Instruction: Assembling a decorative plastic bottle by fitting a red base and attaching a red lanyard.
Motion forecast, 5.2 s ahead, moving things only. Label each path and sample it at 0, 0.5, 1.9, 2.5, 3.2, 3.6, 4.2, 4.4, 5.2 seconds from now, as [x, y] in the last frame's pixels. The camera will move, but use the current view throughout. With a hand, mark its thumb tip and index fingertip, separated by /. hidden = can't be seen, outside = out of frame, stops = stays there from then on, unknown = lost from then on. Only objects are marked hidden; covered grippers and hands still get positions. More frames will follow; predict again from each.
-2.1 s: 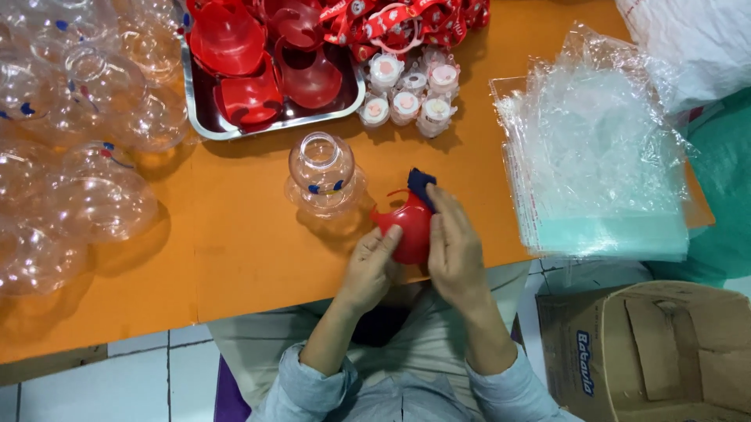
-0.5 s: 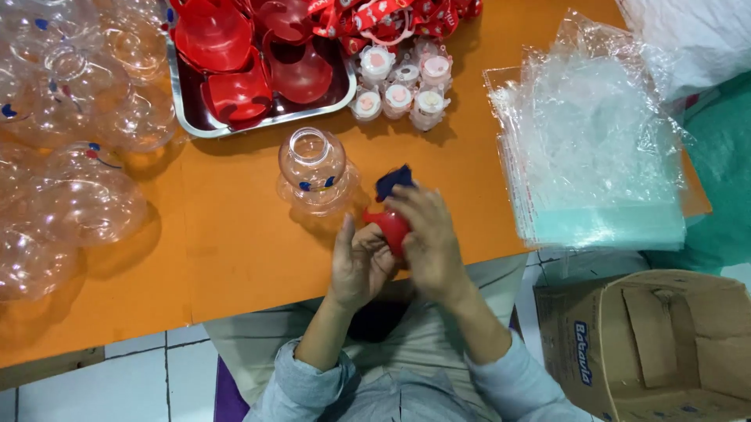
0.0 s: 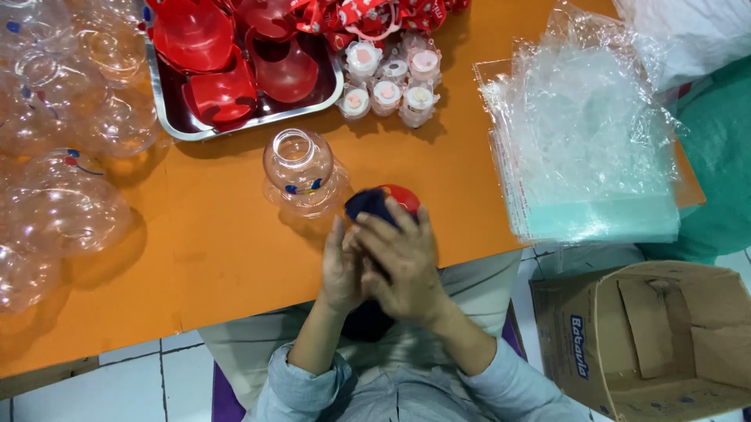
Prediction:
red plastic bottle shell: [400, 202] [387, 226] [404, 264] [414, 277] [408, 286] [401, 263] [429, 202] [424, 245] [442, 221]
dark blue cloth: [370, 206] [401, 181] [422, 234] [456, 273] [413, 256] [455, 205] [405, 238] [445, 214] [495, 205]
left hand: [332, 212]/[387, 230] [334, 228]/[401, 233] [394, 258]/[407, 261] [382, 233]/[419, 252] [380, 226]/[416, 220] [374, 234]/[405, 240] [389, 209]/[420, 211] [384, 238]/[436, 212] [413, 231]/[422, 204]
right hand: [357, 285]/[352, 227] [391, 237]/[388, 194] [448, 289]/[407, 240] [471, 246]/[425, 263] [412, 240]/[403, 240] [486, 192]/[465, 212] [395, 268]/[396, 214] [452, 228]/[444, 179] [493, 226]/[459, 192]

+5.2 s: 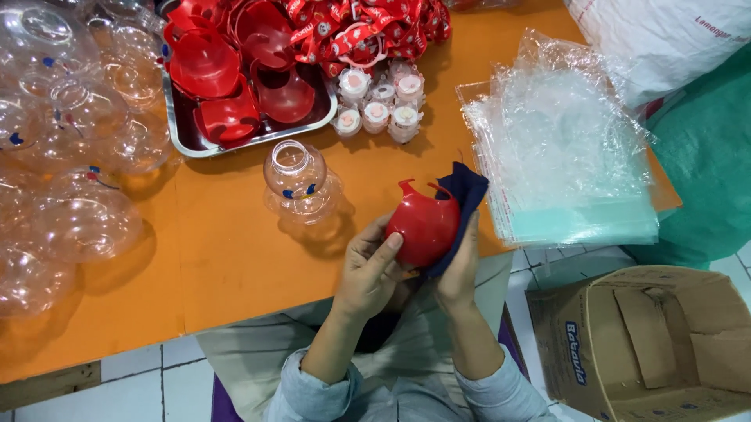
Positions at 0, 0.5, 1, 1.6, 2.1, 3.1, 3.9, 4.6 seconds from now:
red plastic bottle shell: [422, 225] [432, 222] [422, 240] [393, 234] [375, 240] [358, 105] [296, 159] [306, 166]
dark blue cloth: [465, 205] [460, 244] [432, 213] [399, 220] [403, 193] [353, 234] stops
clear snowman-shaped bottle: [300, 183] [300, 183] [300, 183] [300, 183] [300, 183] [300, 183] [301, 218] [315, 221]
left hand: [396, 234]/[404, 210] [400, 231]/[397, 197] [444, 274]/[396, 204] [382, 255]/[384, 210] [359, 273]/[365, 209] [278, 194]/[238, 152] [312, 245]/[265, 159] [324, 247]/[303, 204]
right hand: [468, 227]/[437, 198] [482, 206]/[445, 209] [418, 238]/[423, 216] [392, 238]/[392, 227] [400, 198]/[410, 178] [383, 117]/[393, 92] [321, 162]/[317, 138] [330, 188]/[321, 150]

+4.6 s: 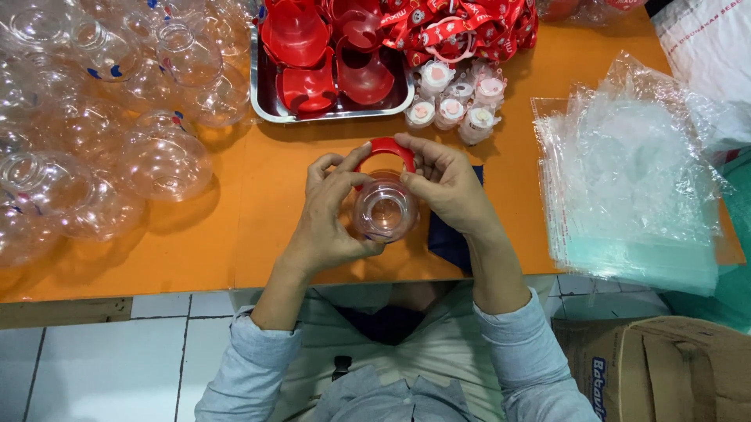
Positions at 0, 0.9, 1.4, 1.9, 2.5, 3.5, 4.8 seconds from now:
red plastic bottle shell: [385, 152] [390, 151] [386, 165] [379, 169] [373, 167] [377, 169] [395, 174]
clear snowman-shaped bottle: [384, 209] [390, 210] [386, 212] [381, 209] [375, 210] [380, 211] [357, 192]
left hand: [388, 236]/[378, 190] [392, 243]/[374, 139] [387, 249]/[375, 155] [382, 242]/[368, 156] [381, 242]/[358, 148] [395, 241]/[375, 172] [375, 219]/[365, 158]
right hand: [402, 179]/[399, 140] [404, 184]/[404, 131] [412, 198]/[402, 152] [404, 199]/[394, 156] [392, 196]/[390, 145] [392, 183]/[376, 146] [381, 189]/[393, 173]

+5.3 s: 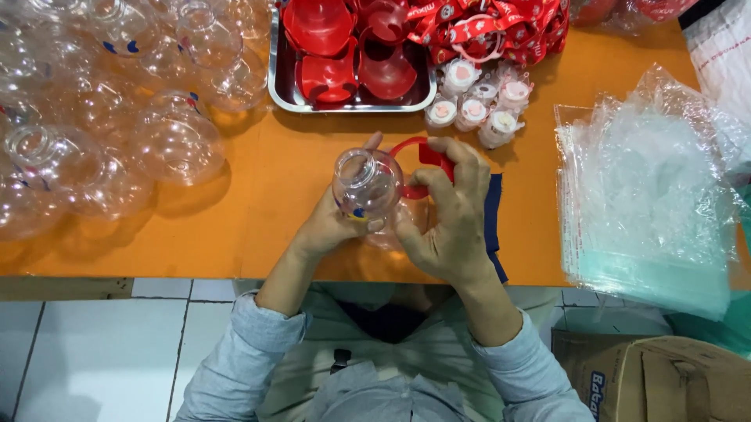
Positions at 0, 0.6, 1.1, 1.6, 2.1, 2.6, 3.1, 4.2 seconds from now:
red plastic bottle shell: [427, 164] [425, 187] [418, 206] [393, 217] [400, 222] [421, 239] [419, 251] [406, 193]
clear snowman-shaped bottle: [374, 193] [378, 205] [383, 181] [385, 176] [369, 175] [392, 187] [395, 198] [405, 203]
left hand: [388, 237]/[379, 166] [396, 249]/[387, 150] [374, 201]/[373, 169] [421, 239]/[390, 164] [393, 222]/[367, 161] [404, 243]/[401, 179] [409, 231]/[399, 190] [424, 230]/[377, 155]
right hand: [395, 207]/[412, 191] [420, 205]/[413, 199] [434, 202]/[422, 163] [430, 182]/[436, 150] [425, 202]/[423, 204] [434, 187]/[441, 202] [428, 185]/[432, 205] [383, 243]/[415, 153]

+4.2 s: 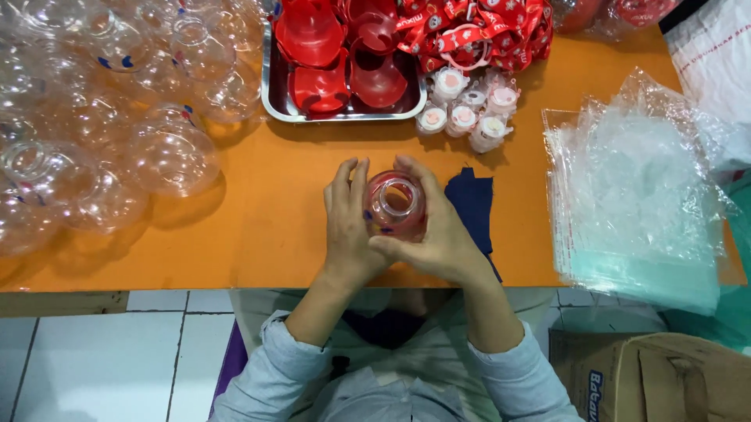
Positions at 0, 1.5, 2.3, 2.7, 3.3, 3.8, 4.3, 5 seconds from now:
red plastic bottle shell: [394, 197] [385, 173] [384, 172] [386, 170] [386, 170] stops
clear snowman-shaped bottle: [394, 206] [387, 170] [388, 170] [389, 168] [390, 168] [390, 171] [393, 165] [393, 165]
left hand: [414, 233]/[365, 160] [393, 218]/[354, 140] [397, 218]/[359, 148] [396, 215]/[359, 147] [395, 214]/[352, 136] [398, 215]/[362, 146] [395, 218]/[359, 144] [390, 208]/[357, 140]
right hand: [373, 247]/[402, 158] [390, 210]/[404, 146] [394, 210]/[406, 142] [390, 210]/[406, 142] [390, 209]/[418, 138] [385, 211]/[409, 141] [416, 186]/[430, 142] [449, 154]/[453, 139]

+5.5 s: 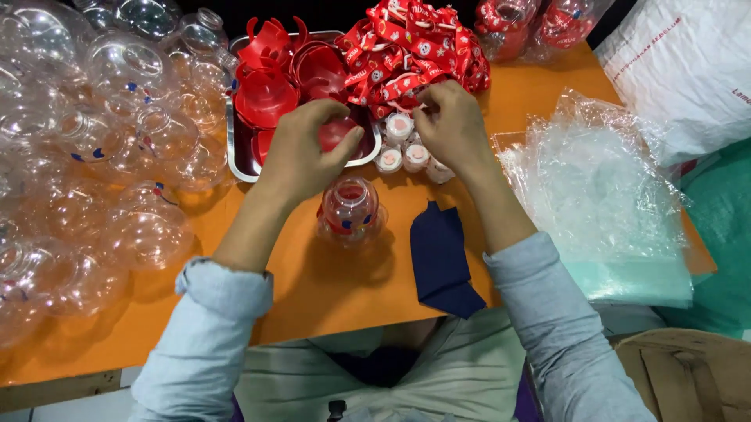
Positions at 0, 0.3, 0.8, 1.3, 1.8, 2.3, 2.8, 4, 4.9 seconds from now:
red printed lanyard: hidden hidden [427, 36] [471, 16] [470, 32] [486, 170] [430, 238] [420, 274] [387, 248]
left hand: [362, 132]/[350, 114] [371, 82]/[361, 70] [391, 83]/[399, 35] [402, 89]/[399, 46] [456, 41]/outside [467, 172]/[458, 76] [391, 281]/[370, 218] [416, 268]/[420, 242] [227, 264]/[226, 243]
right hand: [415, 112]/[419, 102] [427, 56]/[428, 46] [427, 40]/[427, 43] outside outside [644, 30]/[612, 21] [569, 147]/[554, 148] [463, 281]/[434, 201] [543, 171]/[538, 163]

